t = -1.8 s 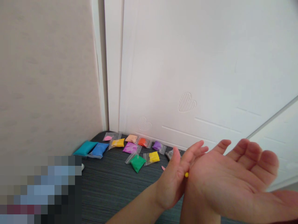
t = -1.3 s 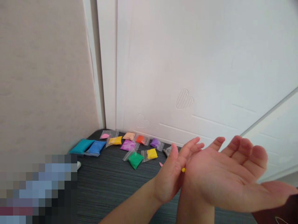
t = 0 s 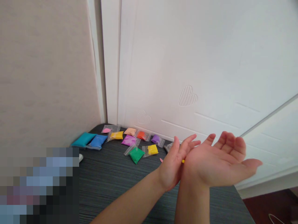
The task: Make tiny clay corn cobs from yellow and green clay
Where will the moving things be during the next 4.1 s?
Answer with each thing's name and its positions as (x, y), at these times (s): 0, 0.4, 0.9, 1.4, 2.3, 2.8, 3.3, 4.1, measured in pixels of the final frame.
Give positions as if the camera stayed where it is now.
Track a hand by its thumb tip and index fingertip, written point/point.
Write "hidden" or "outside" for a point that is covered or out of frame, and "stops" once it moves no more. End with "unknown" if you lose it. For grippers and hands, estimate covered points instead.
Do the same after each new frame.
small yellow clay piece: (183, 161) (186, 166) (170, 157) (163, 152) (191, 154) (188, 154) (191, 153) (192, 156)
left hand: (176, 137)/(197, 136) (179, 141)/(202, 139) (166, 139)/(179, 137) (157, 130)/(174, 128) (189, 150)/(194, 147) (189, 151)/(194, 147) (191, 151)/(196, 148) (194, 152)/(198, 150)
right hand: (253, 168)/(237, 137) (261, 171)/(241, 145) (215, 129)/(207, 116) (169, 156)/(165, 150) (196, 160)/(197, 149) (195, 161)/(196, 148) (195, 159)/(200, 148) (197, 159)/(199, 151)

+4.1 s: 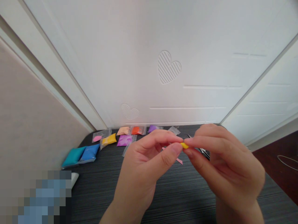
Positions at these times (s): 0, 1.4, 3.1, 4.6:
small yellow clay piece: (184, 146) (184, 142) (151, 161) (151, 161)
zip bag of green clay: (133, 154) (133, 154) (133, 154) (157, 135)
left hand: (181, 144)/(186, 141) (171, 137)/(174, 132) (130, 149)/(129, 148) (153, 136)/(155, 143)

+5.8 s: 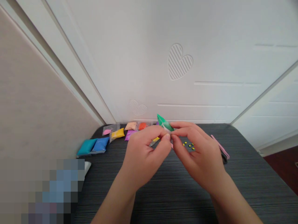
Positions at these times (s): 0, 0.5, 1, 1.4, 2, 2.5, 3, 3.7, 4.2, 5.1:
zip bag of green clay: (164, 123) (162, 124) (173, 127) (172, 133) (178, 136) (174, 145) (181, 158) (174, 143) (174, 142) (171, 141)
left hand: (168, 137)/(170, 146) (166, 137)/(163, 148) (174, 139)/(175, 132) (179, 141)/(176, 118) (180, 141)/(182, 124) (183, 166)/(179, 131) (183, 172)/(186, 143) (179, 151)/(179, 136) (181, 152)/(180, 136) (180, 154)/(173, 131)
right hand: (175, 141)/(170, 137) (174, 140)/(171, 139) (184, 129)/(183, 130) (189, 130)/(188, 127) (188, 137)/(183, 138) (197, 172)/(191, 153) (207, 157)/(195, 152) (184, 143)/(181, 135) (186, 142)/(183, 139) (204, 132)/(199, 130)

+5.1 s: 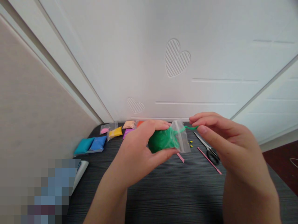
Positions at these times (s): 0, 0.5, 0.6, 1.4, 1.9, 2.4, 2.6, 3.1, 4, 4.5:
zip bag of green clay: (168, 139) (167, 139) (168, 139) (161, 135) (157, 133) (155, 132) (154, 132) (159, 136) (143, 128) (142, 126)
small green clay piece: (193, 128) (189, 129) (187, 129) (204, 124) (215, 122) (208, 124) (208, 126) hidden hidden hidden
left hand: (176, 152)/(169, 129) (175, 151)/(170, 128) (176, 152)/(170, 129) (170, 146)/(164, 126) (165, 143)/(159, 124) (163, 142)/(157, 122) (163, 142)/(155, 123) (167, 145)/(162, 126) (152, 136)/(143, 120) (152, 134)/(144, 111)
right hand: (200, 129)/(195, 127) (193, 133)/(191, 131) (190, 134)/(187, 129) (206, 125)/(204, 122) (214, 122)/(214, 125) (207, 124)/(208, 125) (203, 129)/(211, 127) (180, 136)/(174, 130) (164, 153)/(164, 150) (161, 151)/(163, 150)

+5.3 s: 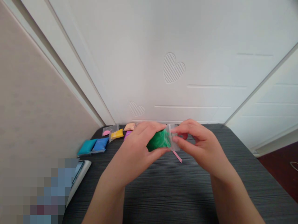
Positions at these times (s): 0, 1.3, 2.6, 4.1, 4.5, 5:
zip bag of green clay: (162, 138) (144, 130) (151, 134) (137, 139) (125, 139) (125, 138)
small green clay piece: hidden hidden (177, 130) (171, 144) hidden hidden
left hand: (169, 149)/(166, 129) (151, 137)/(146, 120) (159, 143)/(160, 115) (143, 119)/(142, 120) (130, 116)/(130, 117) (131, 116)/(131, 117)
right hand: (176, 140)/(171, 134) (170, 145)/(168, 150) (179, 132)/(173, 128) (175, 143)/(172, 142) (161, 155)/(162, 155) unknown

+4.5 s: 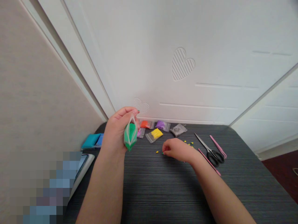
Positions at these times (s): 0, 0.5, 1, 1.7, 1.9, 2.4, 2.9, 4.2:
zip bag of green clay: (131, 134) (131, 133) (133, 135) (137, 136) (142, 138) (156, 138) (171, 139) (179, 129)
left hand: (137, 111)/(137, 113) (138, 111)/(138, 113) (142, 112)/(141, 114) (146, 114)/(146, 115) (150, 114)/(150, 116) (158, 114)/(158, 118) (160, 116)/(160, 117) (174, 139)/(177, 133)

